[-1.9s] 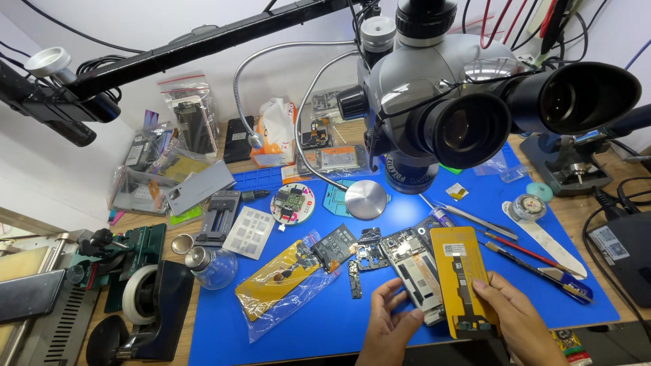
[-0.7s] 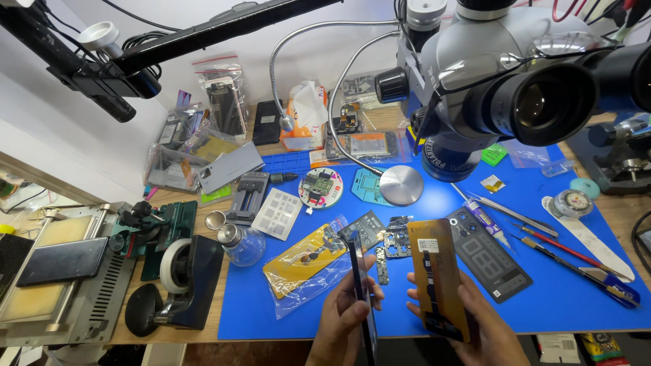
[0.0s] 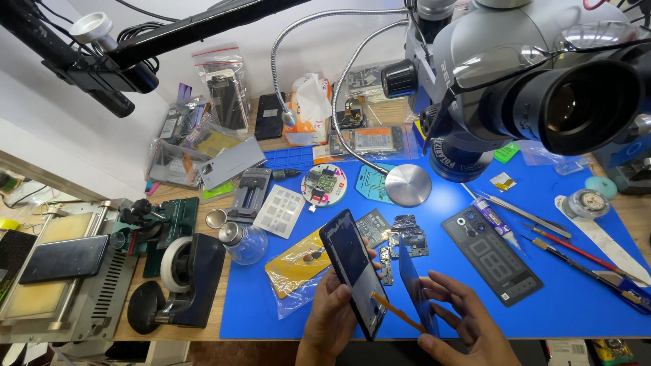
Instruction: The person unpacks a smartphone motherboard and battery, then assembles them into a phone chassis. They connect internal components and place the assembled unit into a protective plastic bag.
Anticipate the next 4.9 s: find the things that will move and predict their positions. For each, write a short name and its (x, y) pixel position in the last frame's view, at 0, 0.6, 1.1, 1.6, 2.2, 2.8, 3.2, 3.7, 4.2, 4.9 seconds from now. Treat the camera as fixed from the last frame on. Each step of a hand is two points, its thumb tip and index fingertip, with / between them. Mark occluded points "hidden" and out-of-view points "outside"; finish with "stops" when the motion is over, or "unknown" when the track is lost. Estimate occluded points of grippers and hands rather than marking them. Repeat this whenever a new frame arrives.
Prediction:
black phone chassis frame: (354, 274) (368, 286) (365, 292) (369, 292) (376, 292) (374, 305) (371, 307) (355, 287) (362, 288) (376, 319)
phone display panel with yellow backing: (416, 288) (418, 283) (424, 289) (399, 293) (388, 290) (380, 305) (375, 304) (357, 285) (364, 286) (379, 317)
left hand: (349, 288)/(365, 246) (380, 315)/(372, 257) (376, 331)/(366, 261) (395, 338)/(383, 273) (399, 330)/(384, 267) (364, 327)/(398, 278) (360, 318)/(381, 278) (336, 278)/(372, 258) (340, 280)/(371, 265) (370, 356)/(384, 267)
right hand: (422, 340)/(432, 280) (421, 332)/(433, 274) (427, 340)/(441, 276) (405, 338)/(402, 281) (397, 341)/(392, 288) (386, 343)/(376, 285) (375, 353)/(360, 286) (383, 345)/(369, 313) (400, 336)/(393, 310) (407, 357)/(393, 294)

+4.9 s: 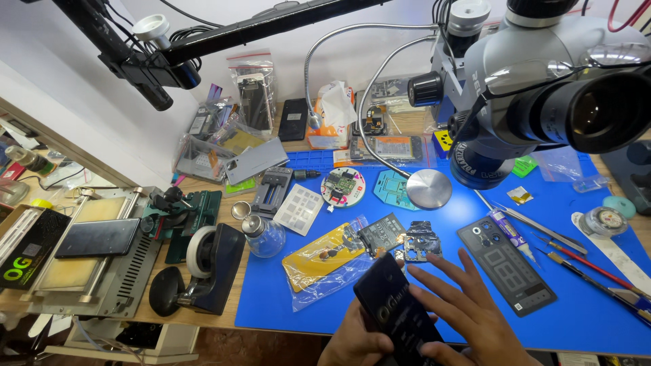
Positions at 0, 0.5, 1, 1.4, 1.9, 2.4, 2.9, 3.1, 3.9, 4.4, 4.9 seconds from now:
black phone chassis frame: (394, 316) (402, 326) (400, 326) (394, 304) (403, 311) (399, 299) (396, 304) (397, 304) (395, 306) (391, 304) (391, 304)
phone display panel with yellow backing: (398, 313) (406, 323) (406, 327) (399, 304) (407, 311) (403, 299) (405, 301) (407, 302) (401, 304) stops
left hand: (389, 350)/(401, 268) (387, 356)/(405, 289) (390, 359)/(413, 288) (419, 340)/(397, 269) (427, 352)/(401, 275) (420, 313)/(388, 252) (420, 307)/(389, 257) (417, 303)/(388, 255) (406, 325)/(392, 260) (402, 333)/(391, 262) (386, 314)/(392, 256)
right hand: (425, 353)/(414, 291) (411, 363)/(402, 314) outside/(396, 317) (418, 345)/(406, 306) (423, 351)/(413, 312) (413, 346)/(400, 288) (414, 346)/(413, 296) (416, 342)/(411, 294) (415, 355)/(404, 289) (409, 356)/(408, 294) (410, 348)/(413, 295)

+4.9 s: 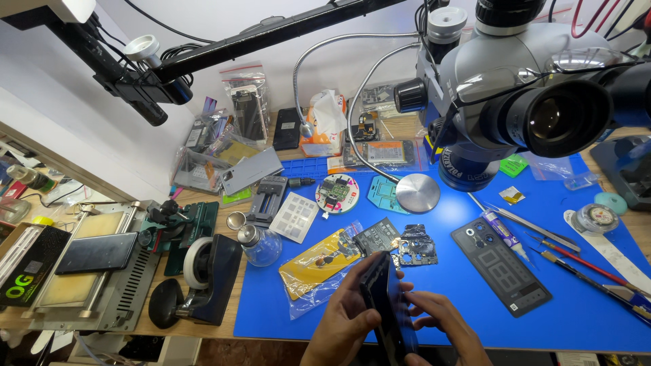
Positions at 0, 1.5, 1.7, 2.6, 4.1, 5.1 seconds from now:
black phone chassis frame: (381, 308) (421, 304) (421, 306) (398, 309) (394, 320) (374, 291)
phone display panel with yellow backing: (395, 308) hidden hidden (407, 308) (397, 318) (377, 286)
left hand: (375, 318)/(383, 261) (454, 340)/(428, 291) (444, 338)/(423, 290) (395, 337)/(391, 286) (377, 319)/(385, 280) (341, 283)/(335, 261)

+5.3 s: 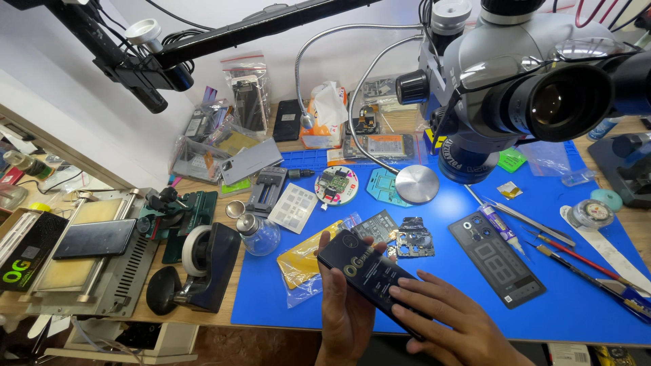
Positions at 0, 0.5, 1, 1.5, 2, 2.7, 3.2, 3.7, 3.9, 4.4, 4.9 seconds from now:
black phone chassis frame: (371, 285) (375, 301) (412, 327) (419, 324) (418, 320) (426, 307) (409, 306) (340, 241) (353, 245) (359, 277) (374, 286)
phone display panel with yellow backing: (375, 281) (379, 299) (413, 329) (421, 328) (421, 327) (428, 314) (412, 306) (344, 239) (357, 243) (364, 276) (379, 285)
silver gooseneck lamp: (416, 184) (416, 184) (416, 184) (416, 184) (416, 184) (416, 184) (416, 184) (416, 184) (416, 184) (391, 169) (354, 81)
left hand: (333, 275)/(332, 239) (377, 284)/(340, 239) (426, 336)/(396, 263) (438, 330)/(419, 269) (436, 331)/(418, 269) (442, 320)/(418, 259) (418, 290)/(391, 244) (342, 225)/(317, 208) (357, 238)/(347, 220) (362, 265)/(361, 248) (378, 283)/(373, 255)
right hand: (409, 351)/(396, 314) (401, 362)/(389, 346) (446, 300)/(435, 292) (445, 301)/(451, 305) (440, 307)/(447, 303) (446, 303)/(452, 287) (419, 276)/(428, 254) (356, 282)/(351, 238) (369, 278)/(362, 243) (379, 176)/(380, 170) (241, 69)/(300, 80)

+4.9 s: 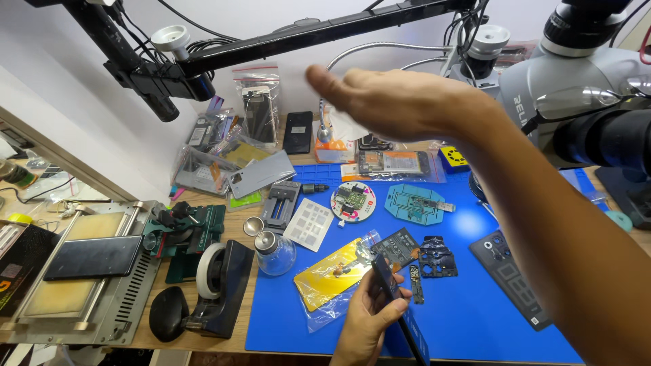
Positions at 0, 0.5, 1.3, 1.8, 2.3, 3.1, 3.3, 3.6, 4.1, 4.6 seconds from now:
black phone chassis frame: (399, 308) (397, 300) (395, 254) (397, 251) (394, 250) (374, 230) (372, 231) (371, 232) (367, 238) (375, 234)
phone display panel with yellow backing: (404, 307) (401, 300) (398, 254) (402, 251) (399, 250) (381, 237) stops
silver gooseneck lamp: (407, 102) (387, 157) (392, 178) stops
left hand: (405, 305)/(394, 274) (411, 311)/(390, 266) (411, 260)/(403, 218) (410, 256)/(404, 220) (407, 255)/(398, 214) (385, 243)/(378, 192) (382, 246)/(377, 195) (379, 253)/(373, 198) (377, 249)/(389, 212) (385, 248)/(386, 204)
right hand: (306, 87)/(342, 97) (310, 164)/(354, 151) (404, 238)/(407, 203) (410, 236)/(404, 211) (409, 243)/(407, 208) (388, 271)/(386, 226) (389, 274)/(387, 225) (388, 276)/(388, 228) (379, 280)/(390, 230) (379, 278)/(388, 229)

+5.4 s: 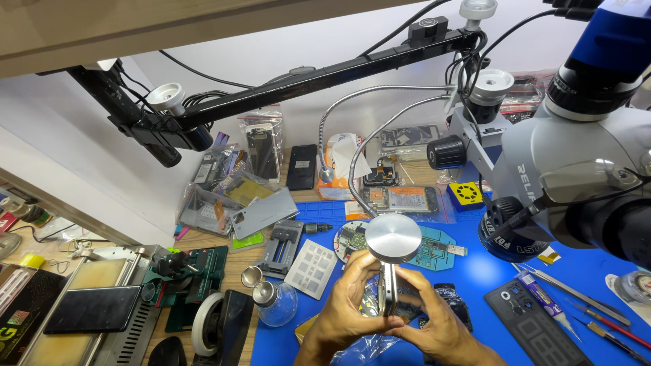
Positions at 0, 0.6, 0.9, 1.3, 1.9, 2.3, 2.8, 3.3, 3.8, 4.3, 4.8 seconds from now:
black phone chassis frame: (388, 291) (382, 289) (381, 290) (379, 290) (376, 289) (382, 294) (361, 280) (362, 280) (392, 294) (387, 291) (400, 304)
phone display panel with yellow backing: (394, 291) (388, 289) (388, 290) (387, 290) (385, 289) (389, 293) (364, 274) (366, 275) (397, 292) (392, 289) (406, 301)
left hand: (403, 328)/(391, 254) (397, 328)/(387, 256) (397, 325)/(389, 257) (396, 324)/(390, 258) (394, 325)/(389, 258) (401, 319)/(391, 260) (343, 261)/(336, 235) (342, 261)/(343, 236) (398, 309)/(378, 260) (418, 325)/(372, 258) (417, 320)/(393, 269)
right hand: (386, 336)/(396, 273) (386, 337)/(391, 283) (392, 329)/(391, 281) (394, 327)/(397, 283) (394, 327)/(394, 284) (396, 323)/(392, 281) (405, 319)/(393, 290) (412, 320)/(396, 301) (415, 348)/(393, 287) (409, 345)/(401, 298) (426, 331)/(407, 294)

